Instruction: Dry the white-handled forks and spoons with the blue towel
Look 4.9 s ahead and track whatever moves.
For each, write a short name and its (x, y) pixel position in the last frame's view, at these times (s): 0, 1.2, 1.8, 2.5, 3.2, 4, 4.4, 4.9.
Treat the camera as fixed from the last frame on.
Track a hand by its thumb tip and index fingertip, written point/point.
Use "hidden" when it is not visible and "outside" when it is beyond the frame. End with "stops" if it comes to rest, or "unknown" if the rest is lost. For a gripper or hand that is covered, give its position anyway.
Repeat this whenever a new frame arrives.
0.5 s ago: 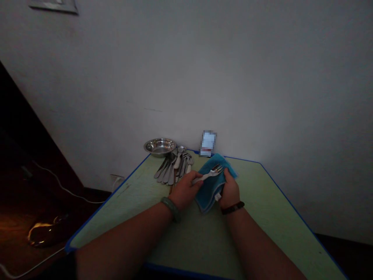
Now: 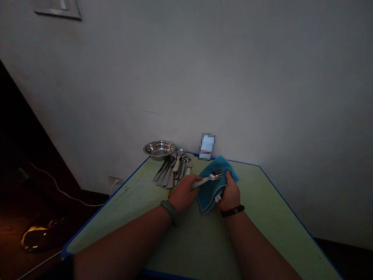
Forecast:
left hand: (198, 189)/(202, 180) (201, 183)/(199, 186) (200, 184)/(198, 187) (198, 181)/(200, 179) (198, 181)/(200, 180) (200, 186)/(200, 182) (202, 189)/(201, 186) (201, 189)/(201, 185)

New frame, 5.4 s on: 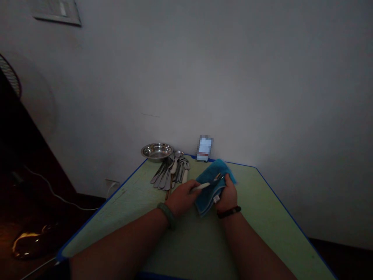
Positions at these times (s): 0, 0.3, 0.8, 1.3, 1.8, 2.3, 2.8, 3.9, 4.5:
white-handled fork: (209, 184) (207, 182) (207, 183) (206, 183) (207, 181) (207, 182) (204, 178) (202, 175) (201, 175)
left hand: (200, 189)/(202, 189) (198, 185)/(199, 190) (198, 184)/(197, 195) (196, 184)/(195, 196) (200, 186)/(198, 192) (200, 187)/(200, 192) (200, 184)/(201, 186) (199, 182)/(198, 185) (199, 182)/(199, 184)
right hand: (223, 173)/(213, 173) (221, 173)/(213, 175) (226, 173)/(217, 171) (229, 172)/(219, 170) (223, 171)/(214, 171) (228, 172)/(219, 169) (223, 173)/(213, 169) (213, 175)/(204, 171) (217, 175)/(205, 171)

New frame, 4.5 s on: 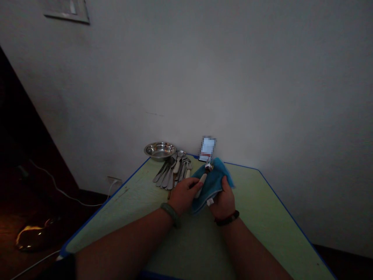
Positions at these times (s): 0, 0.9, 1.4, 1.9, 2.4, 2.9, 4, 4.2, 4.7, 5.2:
white-handled fork: (205, 175) (208, 174) (211, 175) (204, 177) (195, 175) (196, 177) (202, 181) (204, 181) (199, 178) (197, 176)
blue towel: (212, 182) (209, 181) (211, 184) (202, 193) (199, 199) (200, 200) (203, 198) (203, 199) (200, 201) (198, 200)
left hand: (202, 182)/(202, 184) (203, 183)/(204, 184) (205, 189)/(208, 183) (197, 178)/(197, 176) (193, 172)/(195, 171) (193, 172)/(193, 173) (195, 181)/(197, 177) (198, 180)/(201, 177) (200, 180)/(198, 176) (199, 179)/(196, 178)
right hand: (221, 176)/(209, 171) (207, 181)/(203, 176) (210, 179)/(208, 174) (205, 181)/(203, 173) (199, 187)/(197, 178) (198, 187)/(195, 180) (199, 189)/(199, 177) (201, 188)/(200, 177) (200, 187)/(199, 178) (201, 186)/(203, 175)

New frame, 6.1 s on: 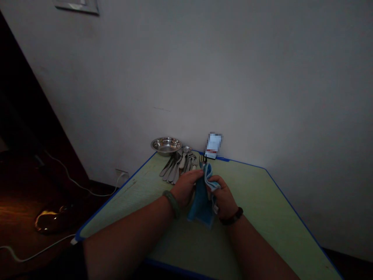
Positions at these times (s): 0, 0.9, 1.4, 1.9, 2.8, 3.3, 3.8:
white-handled fork: (203, 166) (200, 166) (197, 167) (196, 165) (194, 163) (203, 167) (208, 175)
blue towel: (204, 196) (202, 197) (203, 197) (203, 197) (205, 197) (213, 187) (221, 177)
left hand: (206, 172)/(208, 174) (203, 170)/(203, 174) (200, 167)/(201, 172) unknown
right hand: (208, 187)/(210, 182) (207, 186)/(210, 186) (208, 188)/(211, 187) (210, 190)/(213, 189) (209, 189)/(211, 184) (221, 175)/(224, 168) (221, 174)/(217, 170)

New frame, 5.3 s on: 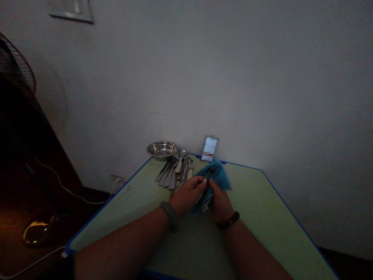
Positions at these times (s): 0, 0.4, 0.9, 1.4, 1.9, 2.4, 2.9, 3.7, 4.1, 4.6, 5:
white-handled fork: (206, 180) (207, 183) (209, 188) (208, 187) (204, 185) (206, 190) (206, 191) (207, 186) stops
left hand: (206, 183)/(209, 183) (208, 184)/(208, 188) (209, 187)/(207, 198) (207, 186)/(207, 194) (204, 183)/(207, 192) (206, 187)/(208, 197) (207, 188)/(209, 197) (208, 192)/(202, 194) (206, 192)/(201, 194) (204, 189)/(200, 189) (204, 190)/(200, 190)
right hand: (212, 181)/(207, 178) (216, 179)/(209, 182) (224, 178)/(216, 179) (223, 179)/(214, 179) (214, 182)/(208, 185) (220, 180)/(213, 187) (225, 179)/(216, 178) (220, 179)/(214, 178) (224, 179)/(218, 176) (222, 179)/(219, 176) (224, 178)/(221, 176)

